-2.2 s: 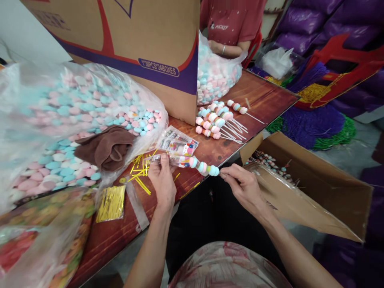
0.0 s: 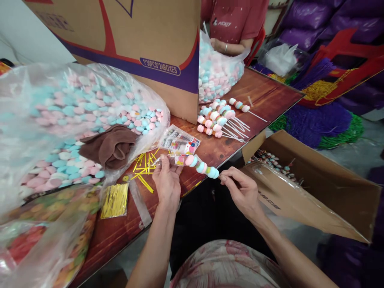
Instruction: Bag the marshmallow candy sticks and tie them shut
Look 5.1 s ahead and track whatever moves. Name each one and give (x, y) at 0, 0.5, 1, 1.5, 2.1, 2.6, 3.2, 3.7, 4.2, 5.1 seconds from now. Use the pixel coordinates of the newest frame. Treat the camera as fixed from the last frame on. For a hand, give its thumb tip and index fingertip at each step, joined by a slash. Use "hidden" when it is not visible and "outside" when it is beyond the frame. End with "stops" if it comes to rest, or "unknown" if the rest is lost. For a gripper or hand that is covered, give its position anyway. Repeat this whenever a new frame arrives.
marshmallow candy stick: (202, 167) (198, 174) (196, 170) (190, 163) (190, 158) (182, 161) (187, 149) (188, 151) (181, 155) (125, 171)
clear printed candy bag: (176, 160) (174, 164) (179, 165) (184, 159) (188, 156) (179, 157) (185, 148) (187, 149) (180, 153) (124, 170)
left hand: (165, 152)/(167, 158) (165, 153)/(168, 159) (173, 157)/(176, 160) (186, 157)/(190, 156) (194, 158)/(198, 158) (187, 155)/(188, 155) (194, 161)/(195, 165) (197, 171)/(196, 177) (194, 161)/(199, 160) (139, 184)/(144, 190)
right hand: (223, 176)/(221, 182) (223, 179)/(218, 181) (217, 177)/(214, 182) (205, 174)/(202, 181) (199, 167)/(202, 177) (200, 184)/(201, 194) (201, 174)/(198, 180) (202, 168)/(203, 179) (196, 178)/(196, 186) (168, 181)/(167, 189)

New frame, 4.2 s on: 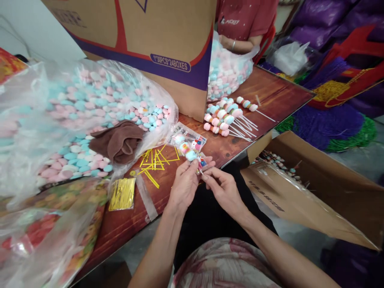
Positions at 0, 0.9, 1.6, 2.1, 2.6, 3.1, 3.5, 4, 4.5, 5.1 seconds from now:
marshmallow candy stick: (188, 151) (134, 165) (141, 159) (171, 150) (176, 149) (189, 149) (198, 148) (190, 147) (190, 144) (212, 159)
clear printed candy bag: (187, 150) (133, 163) (141, 158) (171, 149) (176, 148) (189, 148) (199, 146) (190, 146) (190, 143) (212, 158)
gold twist tie: hidden hidden (169, 151) (171, 165) (178, 164) (189, 167) (195, 164) (193, 163) (191, 161) (208, 164)
left hand: (201, 157)/(206, 157) (147, 178)/(151, 184) (149, 171)/(149, 176) (171, 166)/(165, 167) (177, 161)/(173, 170) (191, 164)/(187, 175) (196, 165)/(196, 161) (193, 161)/(188, 168) (194, 162)/(195, 163) (203, 163)/(213, 177)
right hand: (202, 175)/(202, 183) (174, 177)/(173, 184) (173, 155)/(171, 158) (173, 164)/(177, 168) (182, 165)/(183, 169) (192, 164)/(199, 170) (199, 163)/(204, 167) (201, 164)/(197, 164) (197, 163)/(194, 169) (219, 164)/(216, 171)

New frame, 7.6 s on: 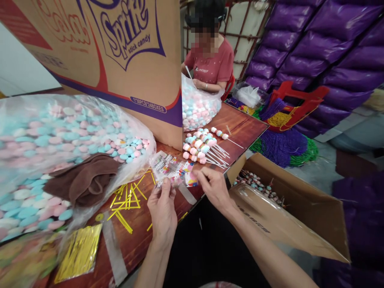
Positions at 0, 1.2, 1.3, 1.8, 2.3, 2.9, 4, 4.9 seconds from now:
clear printed candy bag: (179, 177) (166, 182) (165, 183) (165, 183) (166, 183) (163, 185) (165, 185) (169, 188)
marshmallow candy stick: hidden (196, 191) (196, 192) (197, 188) (198, 188) (198, 192) (194, 196) (189, 196)
left hand: (170, 178)/(167, 181) (153, 175)/(156, 181) (154, 175)/(157, 182) (152, 175)/(157, 182) (153, 176)/(157, 183) (149, 176)/(156, 184) (149, 177)/(160, 180) (163, 181)/(166, 183)
right hand: (198, 169)/(203, 182) (220, 196)/(216, 198) (221, 195)/(216, 198) (222, 194)/(218, 196) (223, 196)/(220, 197) (222, 199)/(219, 202) (218, 203)/(215, 205) (211, 204)/(207, 212)

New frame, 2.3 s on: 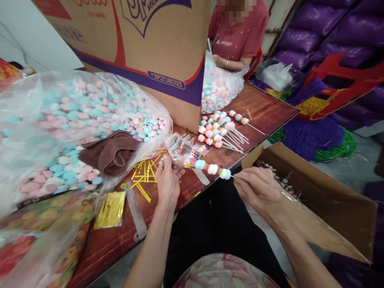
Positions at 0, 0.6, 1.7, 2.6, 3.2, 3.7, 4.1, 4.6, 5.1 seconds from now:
marshmallow candy stick: (213, 169) (212, 172) (208, 176) (203, 175) (203, 173) (199, 177) (198, 177) (199, 176) (196, 178)
left hand: (169, 152)/(172, 160) (165, 152)/(171, 162) (165, 153)/(175, 158) (178, 159)/(180, 161) (180, 161)/(184, 164) (176, 161)/(181, 162) (175, 163)/(180, 165) (180, 161)/(182, 161) (181, 160)/(187, 162)
right hand: (239, 178)/(235, 179) (238, 181)/(235, 183) (233, 185)/(229, 186) (225, 185)/(220, 191) (224, 182)/(222, 190) (218, 188)/(218, 196) (216, 188)/(215, 195) (219, 186)/(219, 194) (215, 187)/(214, 196)

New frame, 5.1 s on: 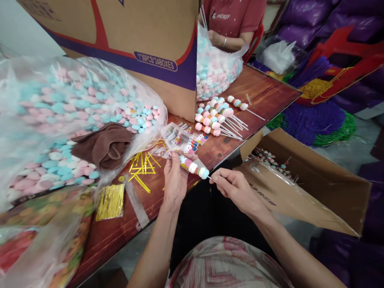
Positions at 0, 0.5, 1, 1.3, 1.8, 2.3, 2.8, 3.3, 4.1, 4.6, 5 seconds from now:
clear printed candy bag: (174, 158) (175, 156) (178, 156) (175, 157) (174, 157) (174, 157) (173, 154) (167, 152) (183, 160) (180, 157) (178, 157)
marshmallow candy stick: (193, 167) (193, 167) (194, 164) (192, 167) (191, 166) (189, 169) (192, 168) (209, 156) (199, 135) (214, 139) (205, 166)
left hand: (177, 150)/(183, 152) (181, 150)/(187, 153) (173, 146)/(189, 150) (172, 142)/(182, 149) (175, 145)/(184, 152) (177, 148)/(184, 153) (172, 150)/(172, 153) (165, 146)/(163, 151) (174, 155)/(177, 157) (169, 152)/(172, 156) (164, 150)/(171, 155)
right hand: (212, 175)/(212, 184) (211, 181)/(207, 183) (211, 177)/(208, 181) (210, 178)/(209, 186) (208, 176)/(209, 185) (208, 184)/(204, 187) (211, 183)/(206, 182) (216, 175)/(215, 180) (199, 156)/(206, 171) (218, 158)/(214, 172) (225, 183)/(219, 187)

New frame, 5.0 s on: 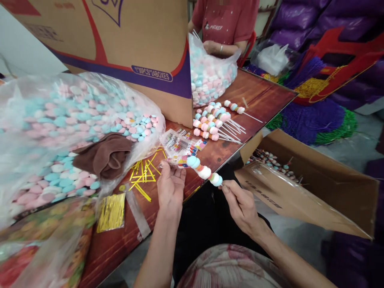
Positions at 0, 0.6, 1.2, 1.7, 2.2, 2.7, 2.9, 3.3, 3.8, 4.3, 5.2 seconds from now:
marshmallow candy stick: (205, 172) (205, 176) (199, 174) (195, 176) (193, 172) (194, 174) (192, 173) (187, 169) (185, 164) (184, 161) (180, 160)
left hand: (163, 158)/(170, 162) (164, 157)/(169, 160) (168, 159)/(173, 162) (169, 161)/(174, 162) (177, 159)/(185, 161) (186, 159)/(191, 165) (190, 161)/(192, 166) (186, 160)/(192, 163) (189, 161)/(195, 165) (184, 164)/(184, 168) (187, 171)/(185, 179)
right hand: (225, 188)/(220, 192) (228, 190)/(222, 191) (221, 188)/(217, 189) (215, 185)/(215, 195) (213, 183)/(213, 191) (220, 182)/(216, 189) (215, 185)/(209, 187) (207, 185)/(200, 187) (200, 179)/(198, 187) (208, 188)/(207, 195) (206, 186)/(204, 194)

